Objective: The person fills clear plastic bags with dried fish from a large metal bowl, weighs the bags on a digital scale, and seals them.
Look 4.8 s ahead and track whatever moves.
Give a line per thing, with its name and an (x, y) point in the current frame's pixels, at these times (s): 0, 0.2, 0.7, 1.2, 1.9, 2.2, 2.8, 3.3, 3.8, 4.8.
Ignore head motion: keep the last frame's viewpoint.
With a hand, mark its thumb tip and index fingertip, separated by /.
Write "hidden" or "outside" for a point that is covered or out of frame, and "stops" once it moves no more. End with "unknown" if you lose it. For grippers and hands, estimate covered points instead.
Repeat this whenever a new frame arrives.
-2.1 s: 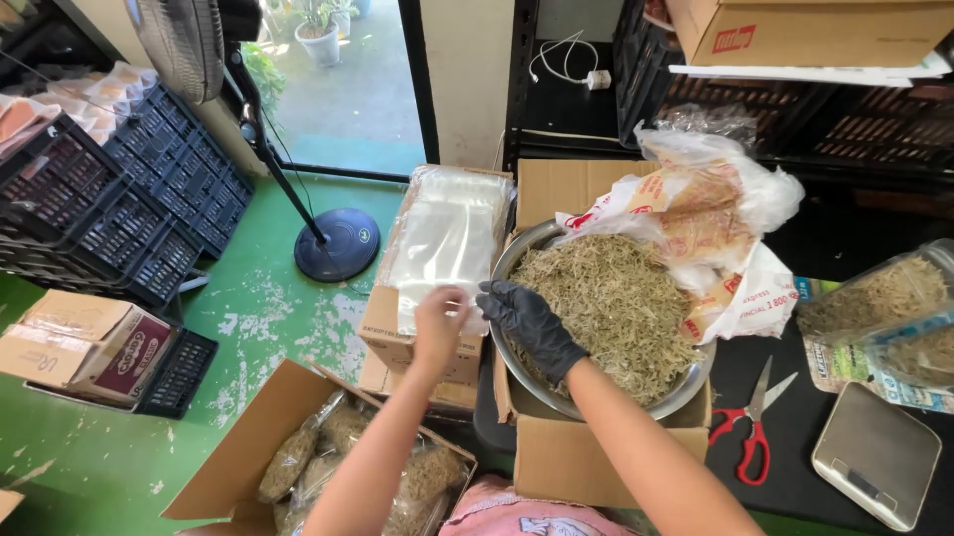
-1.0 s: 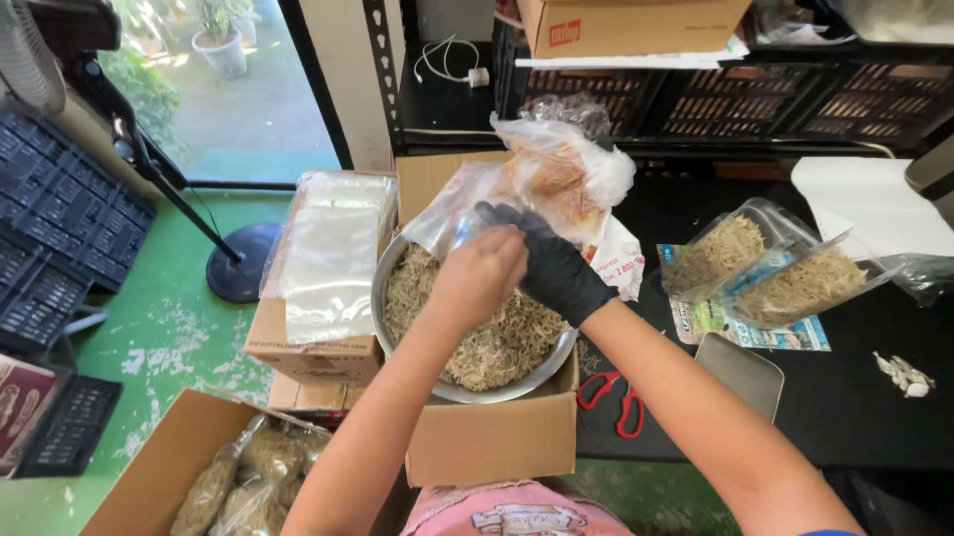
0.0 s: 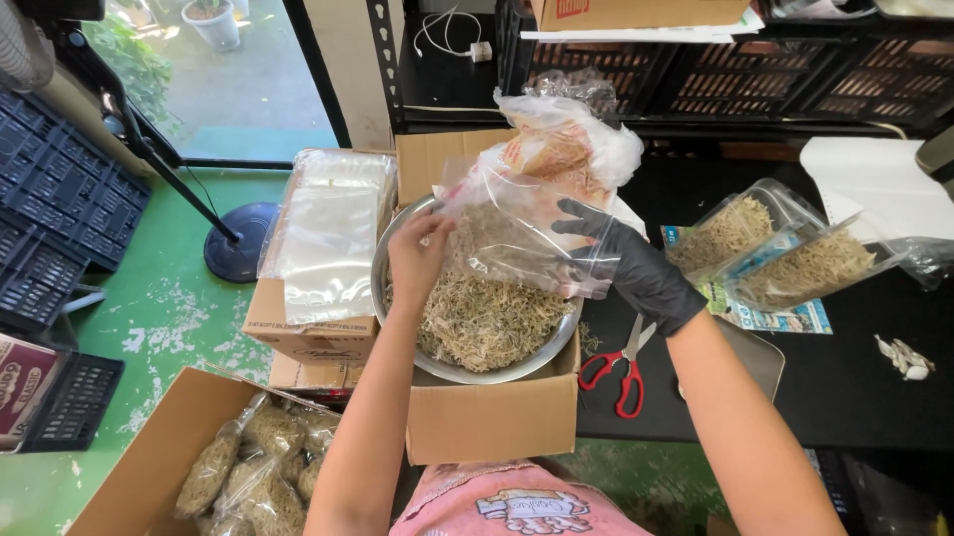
clear plastic bag: (522, 238) (528, 238) (447, 244) (437, 207) (416, 223) (402, 219) (417, 247) (425, 264) (414, 268) (441, 256)
handful of dried fish: hidden hidden hidden hidden (476, 293) (516, 260) (524, 250) (516, 260) (512, 250) hidden
left hand: (453, 223)/(453, 227) (427, 224)/(435, 225) (540, 288)/(557, 191) (457, 213)/(448, 154) (447, 203)/(378, 144) (431, 213)/(362, 145) (470, 293)/(501, 199) (488, 294)/(505, 203) (493, 294)/(506, 207) (490, 268)/(493, 181)
right hand: (573, 266)/(567, 206) (587, 258)/(578, 205) (515, 253)/(509, 207) (447, 358)/(450, 307) (477, 308)/(480, 275) (504, 256)/(505, 227) (481, 247)/(481, 215) (491, 224)/(498, 204) (501, 239)/(517, 213) (495, 234)/(486, 211)

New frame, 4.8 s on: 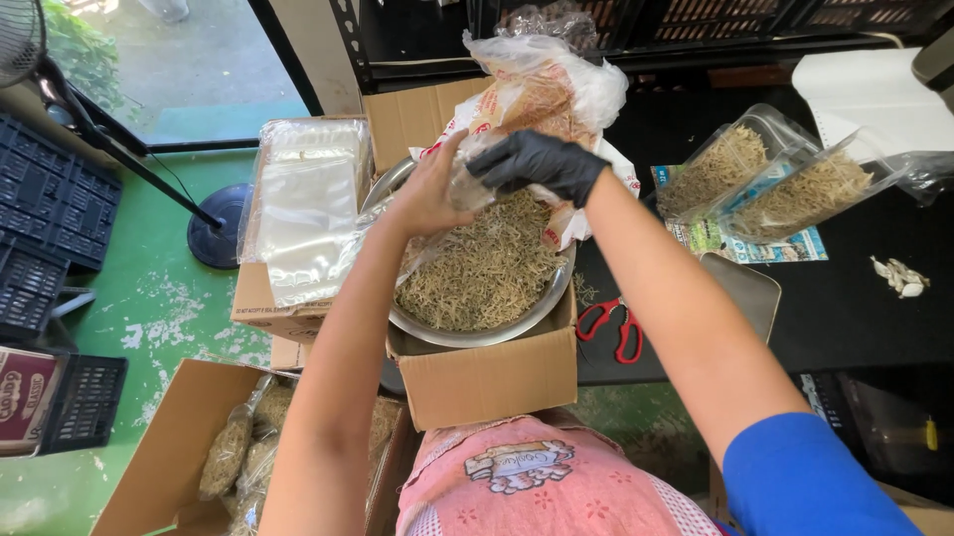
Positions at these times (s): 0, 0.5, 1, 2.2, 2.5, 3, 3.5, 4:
clear plastic bag: (425, 216) (433, 162) (384, 171) (426, 209) (422, 210) (426, 215) (430, 217) (465, 195)
handful of dried fish: hidden hidden (477, 228) (515, 139) (506, 156) (507, 177) hidden hidden
left hand: (476, 224)/(471, 130) (456, 132)/(419, 52) (401, 150)/(319, 73) (505, 201)/(468, 167) (517, 212)/(481, 165) (529, 211)/(494, 170) (532, 199)/(495, 163) (489, 105)/(464, 124)
right hand: (478, 187)/(466, 164) (483, 287)/(451, 205) (500, 240)/(463, 206) (529, 139)/(501, 112) (501, 170)/(485, 132) (508, 186)/(508, 167) (496, 179)/(494, 173) (489, 150)/(473, 130)

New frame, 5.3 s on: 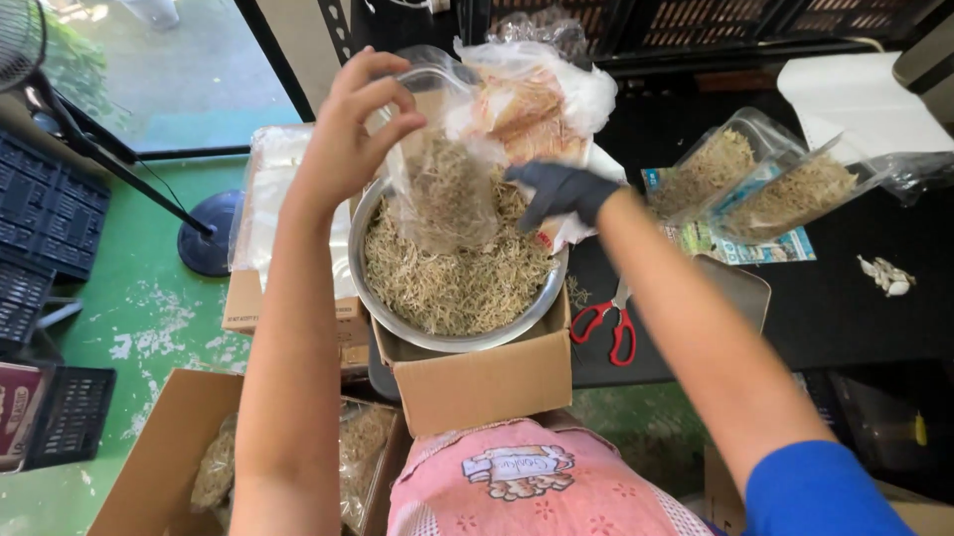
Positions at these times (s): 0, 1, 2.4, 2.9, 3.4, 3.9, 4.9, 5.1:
clear plastic bag: (441, 167) (389, 210) (440, 220) (439, 193) (448, 183) (444, 211) (421, 170) (421, 174)
handful of dried fish: hidden (491, 222) (486, 162) hidden hidden hidden hidden hidden
left hand: (425, 117)/(409, 124) (377, 170)/(366, 173) (477, 175)/(477, 163) (460, 142)/(450, 143) (457, 166)/(456, 164) (454, 188)/(449, 178) (416, 128)/(405, 133) (412, 136)/(400, 136)
right hand: (523, 229)/(502, 175) (487, 234)/(469, 190) (487, 166)/(478, 139) (475, 137)/(466, 136) (477, 103)/(444, 98) (446, 179)/(445, 159) (507, 275)/(478, 249) (504, 243)/(499, 231)

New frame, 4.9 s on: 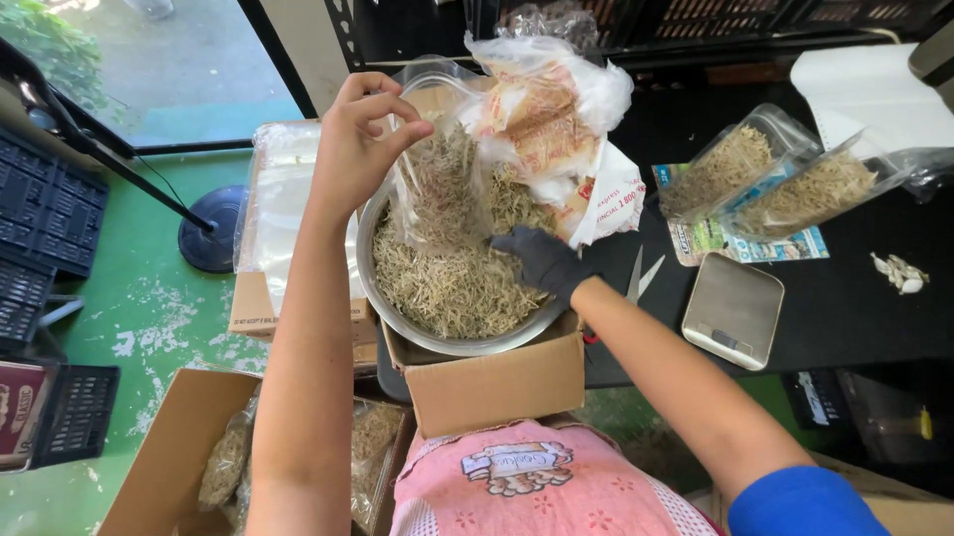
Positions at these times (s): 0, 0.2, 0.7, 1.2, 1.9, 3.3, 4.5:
clear plastic bag: (438, 167) (438, 170) (433, 177) (454, 189) (458, 198) (789, 261) (798, 278)
left hand: (433, 123)/(421, 128) (428, 131)/(416, 132) (430, 146)/(416, 145) (447, 156)/(431, 154) (464, 174)/(454, 175) (817, 235)/(812, 231) (702, 247)/(740, 202)
right hand: (519, 271)/(489, 245) (517, 238)/(512, 226) (505, 239)/(493, 221) (526, 216)/(521, 190) (463, 118)/(435, 82) (820, 242)/(837, 234) (752, 243)/(737, 234)

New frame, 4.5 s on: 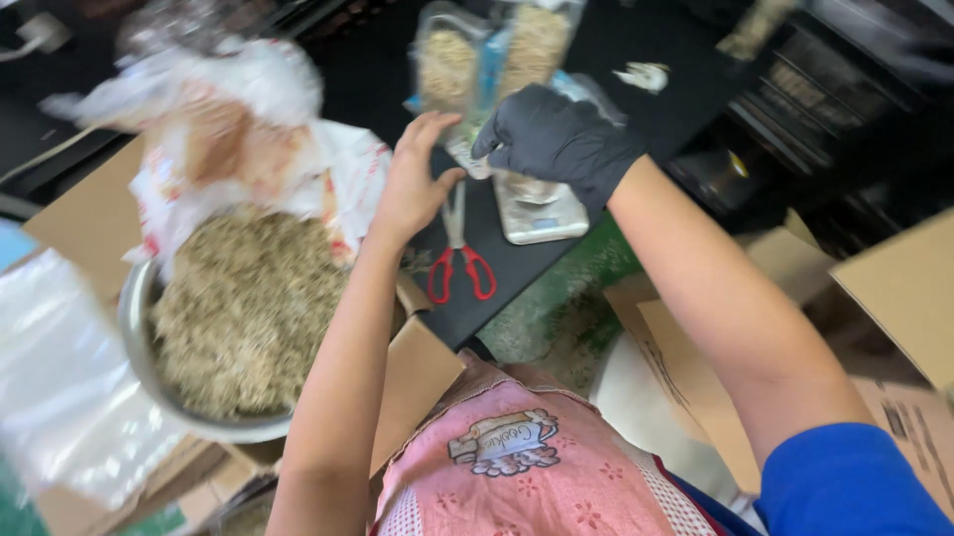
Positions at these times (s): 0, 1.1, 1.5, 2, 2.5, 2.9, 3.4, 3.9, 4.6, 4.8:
handful of dried fish: hidden hidden (276, 283) (251, 260) (418, 102) (583, 82) hidden hidden hidden hidden
left hand: (461, 176)/(460, 118) (175, 335)/(148, 313) (159, 321)/(150, 303) (180, 278)/(205, 245) (380, 127)/(412, 115) (567, 29)/(549, 57) (574, 17)/(553, 48) (436, 111)/(434, 101) (168, 332)/(184, 315) (170, 330)/(187, 311)
right hand: (492, 152)/(479, 148) (290, 342)/(240, 297) (275, 302)/(263, 264) (236, 278)/(229, 241) (418, 123)/(412, 102) (580, 101)/(574, 71) (582, 113)/(580, 86) (478, 139)/(473, 144) (315, 300)/(288, 291) (281, 299)/(255, 267)

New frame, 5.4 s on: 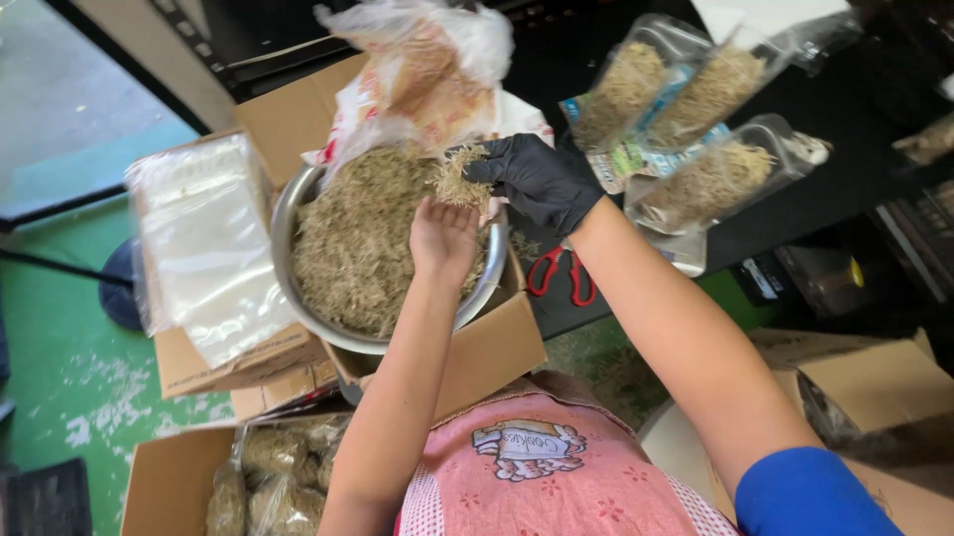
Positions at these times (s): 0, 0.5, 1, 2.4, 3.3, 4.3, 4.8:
handful of dried fish: (461, 177) (765, 95) hidden hidden hidden hidden hidden
handful of dried fish: hidden hidden hidden hidden hidden (436, 216) (555, 151)
left hand: (428, 201)/(446, 198) (726, 90)/(718, 120) (764, 81)/(729, 107) (681, 119)/(683, 121) (377, 244)/(377, 232) (360, 231)/(360, 215) (507, 170)/(528, 177)
right hand: (453, 170)/(458, 161) (780, 86)/(790, 83) (720, 158)/(725, 139) (746, 132)/(750, 136) (432, 262)/(419, 245) (425, 214)/(431, 189) (549, 146)/(549, 131)

